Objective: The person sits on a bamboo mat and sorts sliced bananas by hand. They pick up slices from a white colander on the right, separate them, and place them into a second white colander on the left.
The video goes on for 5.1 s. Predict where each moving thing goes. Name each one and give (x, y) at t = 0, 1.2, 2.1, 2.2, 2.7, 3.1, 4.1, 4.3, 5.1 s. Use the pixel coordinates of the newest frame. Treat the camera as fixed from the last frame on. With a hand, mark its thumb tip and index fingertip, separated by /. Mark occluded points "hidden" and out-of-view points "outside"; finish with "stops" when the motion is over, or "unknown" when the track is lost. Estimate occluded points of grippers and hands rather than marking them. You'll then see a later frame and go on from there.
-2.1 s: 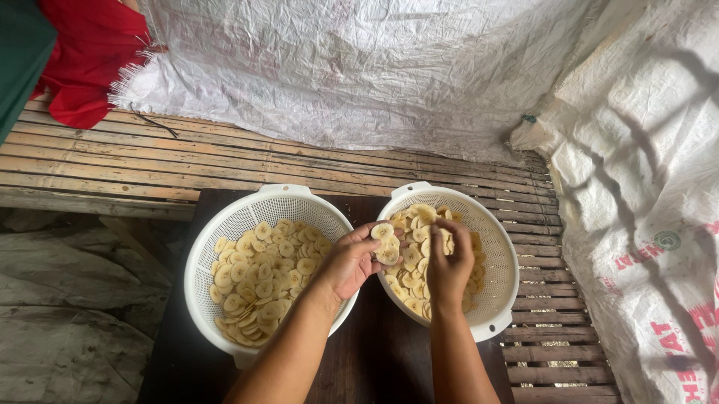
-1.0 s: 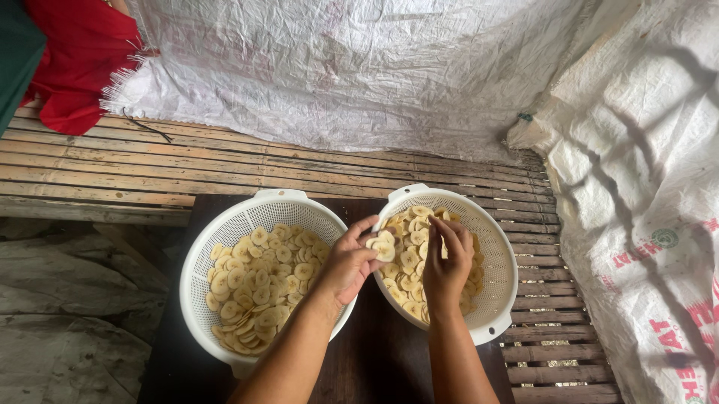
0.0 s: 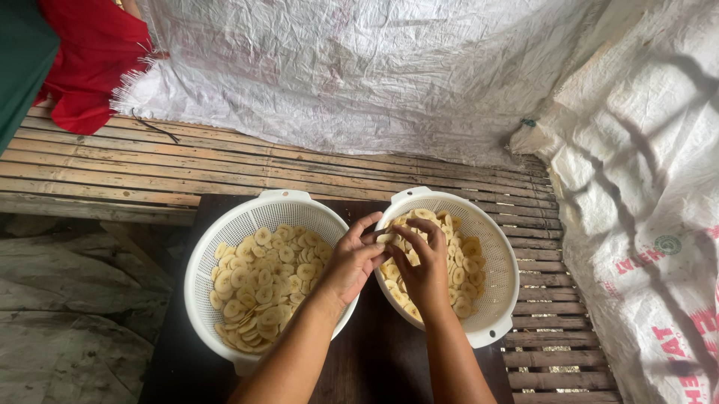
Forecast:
handful of banana slices: hidden hidden hidden hidden hidden (314, 241) (385, 239) (382, 234) (391, 243)
left hand: (381, 248)/(381, 216) (381, 246)/(379, 223) (346, 227)/(346, 213) (323, 224)/(319, 215) (314, 262)/(317, 244) (323, 234)/(324, 224) (373, 234)/(383, 223) (376, 234)/(383, 221) (390, 241)/(397, 228)
right hand: (390, 251)/(395, 227) (416, 241)/(413, 225) (438, 232)/(436, 223) (445, 231)/(442, 221) (433, 233)/(431, 222) (422, 235)/(419, 225) (389, 259)/(394, 236) (387, 253)/(388, 234) (415, 239)/(417, 225)

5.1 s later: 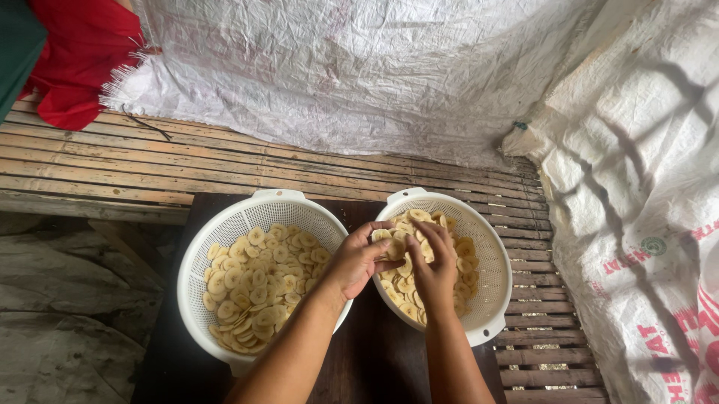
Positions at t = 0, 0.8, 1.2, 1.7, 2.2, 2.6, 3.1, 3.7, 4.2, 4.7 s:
handful of banana slices: (389, 242) (382, 235) (391, 235) (389, 230) (391, 233) (389, 228) (404, 231) (397, 228) (397, 229) (391, 228)
left hand: (388, 240)/(395, 227) (372, 221)/(385, 225) (380, 223)/(398, 229) (379, 233)/(394, 217) (378, 230)/(397, 221) (386, 237)/(394, 219) (395, 248)/(403, 227) (386, 233)/(398, 220) (384, 231)/(396, 220) (387, 237)/(391, 221)
right hand: (413, 238)/(414, 225) (422, 235)/(424, 227) (392, 252)/(395, 236) (394, 249)/(397, 231) (396, 247)/(400, 228) (431, 234)/(435, 221) (419, 236)/(420, 221) (394, 243)/(401, 234) (396, 245)/(406, 238) (420, 236)/(426, 226)

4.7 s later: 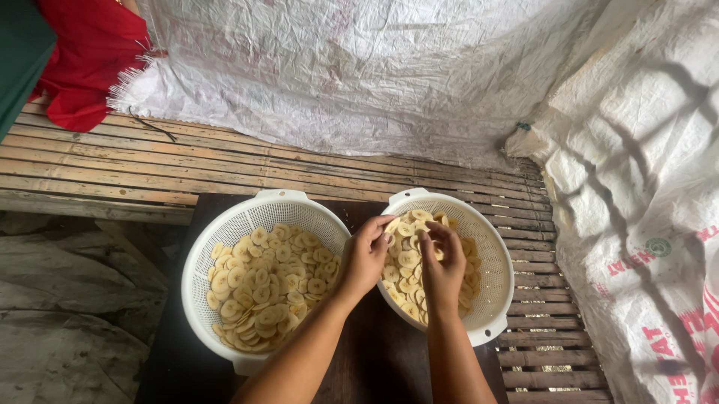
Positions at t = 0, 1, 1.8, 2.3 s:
left hand: (387, 237)/(392, 222) (392, 235)/(395, 232) (254, 285)/(271, 262) (276, 257)/(271, 245)
right hand: (421, 237)/(427, 227) (433, 234)/(430, 227) (445, 231)/(443, 223) (440, 232)/(439, 225)

